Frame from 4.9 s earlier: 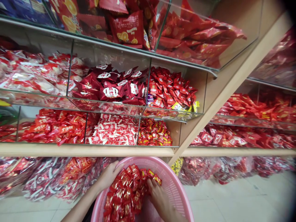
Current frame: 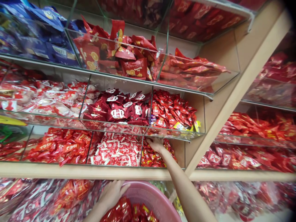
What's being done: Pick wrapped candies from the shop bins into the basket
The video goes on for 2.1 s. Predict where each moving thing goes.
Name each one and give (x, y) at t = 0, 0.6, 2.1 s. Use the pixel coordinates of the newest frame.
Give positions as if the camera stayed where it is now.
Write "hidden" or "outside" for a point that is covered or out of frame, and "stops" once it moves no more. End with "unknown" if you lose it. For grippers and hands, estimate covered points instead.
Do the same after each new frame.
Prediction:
pink plastic basket: (136, 215) (138, 218) outside

